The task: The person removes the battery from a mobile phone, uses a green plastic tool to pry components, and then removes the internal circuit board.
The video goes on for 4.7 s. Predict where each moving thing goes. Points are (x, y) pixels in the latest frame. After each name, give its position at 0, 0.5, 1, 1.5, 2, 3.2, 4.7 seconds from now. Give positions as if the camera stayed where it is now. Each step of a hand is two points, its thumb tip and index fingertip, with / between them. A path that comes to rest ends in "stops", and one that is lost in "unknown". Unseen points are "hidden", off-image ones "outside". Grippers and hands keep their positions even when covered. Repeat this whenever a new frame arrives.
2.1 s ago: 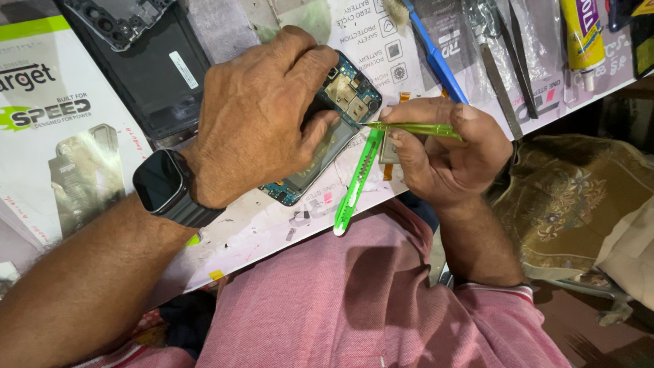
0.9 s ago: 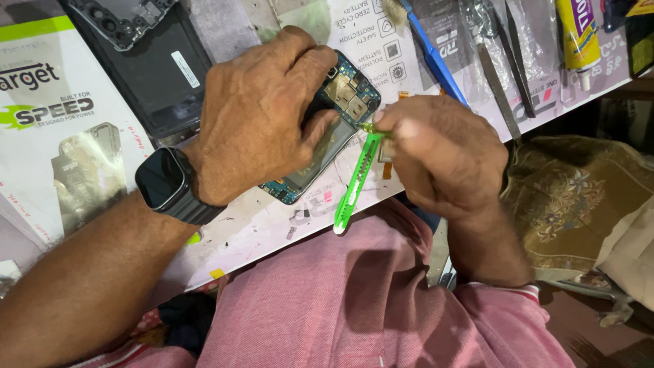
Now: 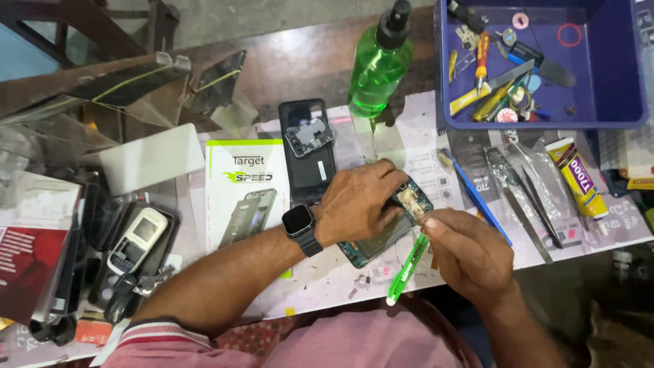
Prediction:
yellow-green precision screwdriver: (441, 234) (443, 244) (446, 254) (450, 252) (447, 250) stops
left hand: (397, 214)/(404, 181) (401, 224)/(408, 190) (409, 239)/(416, 203) stops
right hand: (429, 229)/(432, 219) (435, 241)/(448, 236) (441, 270)/(458, 260) (452, 261)/(463, 257) (452, 259)/(461, 254) (445, 261)/(461, 256) (450, 256)/(458, 250)

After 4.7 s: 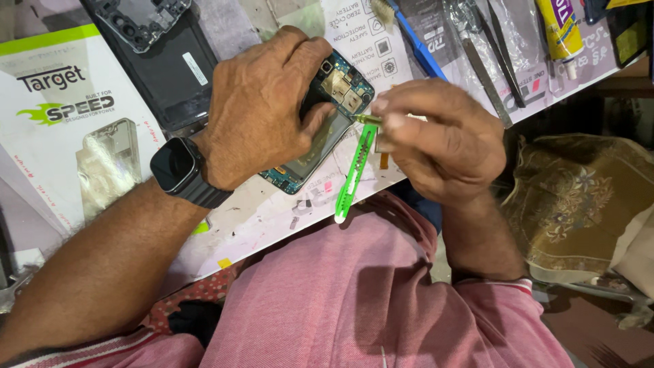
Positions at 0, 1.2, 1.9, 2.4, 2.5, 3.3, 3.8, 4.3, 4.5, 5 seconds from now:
yellow-green precision screwdriver: (376, 121) (382, 125) (385, 123) (386, 123) (385, 122) (386, 119) (385, 123) (391, 125) (396, 112) (400, 110)
left hand: (327, 111)/(326, 48) (328, 113)/(324, 47) (325, 110)/(319, 12) (327, 109)/(313, 4) (327, 109)/(311, 3) (329, 109)/outside (328, 109)/(316, 4) stops
right hand: (383, 132)/(393, 121) (384, 146)/(400, 131) (382, 135)/(401, 125) (393, 126)/(406, 117) (388, 131)/(406, 122) (389, 124)/(403, 114) (379, 126)/(402, 115) (383, 130)/(407, 111) (403, 113)/(422, 97) (413, 112)/(433, 94)

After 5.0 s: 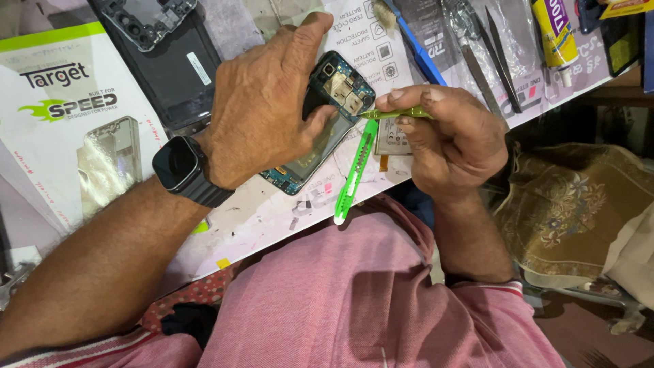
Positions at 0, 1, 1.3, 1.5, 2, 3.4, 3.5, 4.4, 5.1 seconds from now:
yellow-green precision screwdriver: (399, 112) (456, 54) (460, 49) (462, 47) (462, 44) (456, 43) (449, 47) (440, 49) (440, 49)
green utility knife: (356, 172) (356, 172) (356, 172) (356, 172) (356, 172) (356, 172) (356, 172) (344, 183) (422, 143)
left hand: (327, 113)/(319, 14) (323, 103)/(326, 52) (366, 71)/(365, 58) (392, 82)/(386, 61) (391, 76)/(392, 58) (299, 121)/(291, 66) (295, 117)/(288, 67) (294, 110)/(283, 62) (308, 131)/(280, 52)
right hand: (411, 114)/(429, 96) (483, 47)/(527, 21) (490, 42)/(529, 19) (487, 41)/(528, 15) (488, 37)/(525, 14) (471, 75)/(480, 75) (462, 78)/(470, 75) (357, 189)/(346, 172) (410, 155)/(414, 140)

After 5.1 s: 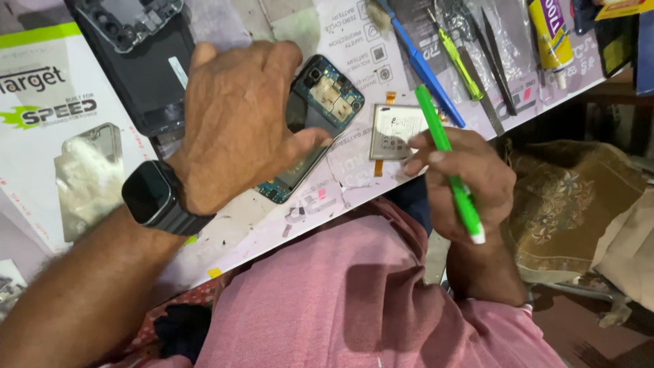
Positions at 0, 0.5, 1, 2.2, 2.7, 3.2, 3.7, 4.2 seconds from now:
green utility knife: (449, 164) (430, 175) (468, 156) (423, 164) (417, 167) (386, 137) (406, 170) (407, 170)
left hand: (322, 142)/(296, 61) (320, 139)/(293, 65) (319, 142)/(288, 76) (322, 148)/(283, 62) (322, 147)/(284, 62) (323, 144)/(287, 76) (321, 143)/(287, 74) (319, 135)/(290, 69)
right hand: (433, 173)/(438, 158) (414, 166)/(419, 146) (440, 160)/(449, 140) (409, 169)/(405, 151) (400, 170)/(395, 154) (385, 149)/(354, 123) (390, 166)/(387, 158) (392, 162)/(402, 162)

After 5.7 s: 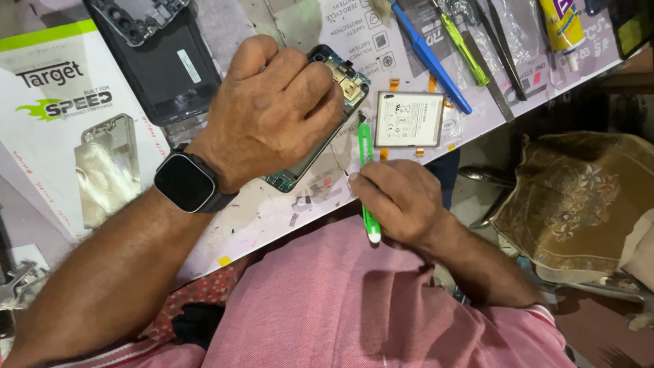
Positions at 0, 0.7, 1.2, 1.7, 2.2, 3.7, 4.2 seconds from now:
green utility knife: (369, 182) (359, 172) stops
blue phone circuit board: (345, 84) (348, 86) (348, 84) (365, 87) (352, 96) (343, 127) (395, 133)
left hand: (324, 101)/(326, 96) (326, 113)/(332, 111) (327, 110)/(342, 115) (315, 70)/(313, 49) (343, 91)/(340, 69) (316, 146)/(343, 84) (319, 120)/(332, 70)
right hand: (362, 194)/(356, 179) (390, 146)/(403, 123) (376, 121)/(392, 74) (389, 120)/(399, 81) (364, 134)/(367, 118) (360, 151)/(366, 158) (397, 140)/(413, 136)

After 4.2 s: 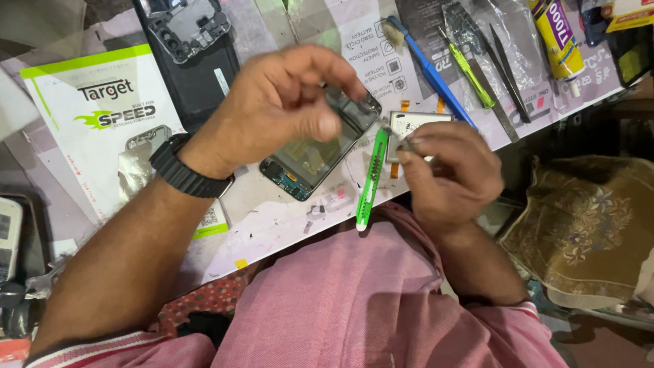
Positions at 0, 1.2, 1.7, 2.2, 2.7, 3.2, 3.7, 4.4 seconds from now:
blue phone circuit board: (405, 144) (350, 183) (342, 183) (353, 167) (385, 164) (380, 151) stops
left hand: (336, 127)/(348, 86) (303, 55)/(296, 35) (301, 59)/(294, 42) (320, 72)/(314, 55) (347, 189)/(379, 114) (354, 178)/(374, 123) (349, 173)/(374, 124) (350, 172)/(375, 121)
right hand: (406, 151)/(420, 146) (371, 199)/(381, 179) (367, 201)/(372, 187) (386, 178)/(384, 172) (403, 175)/(410, 182) (403, 160)/(402, 173) (414, 160)/(405, 167) (414, 162)/(403, 164)

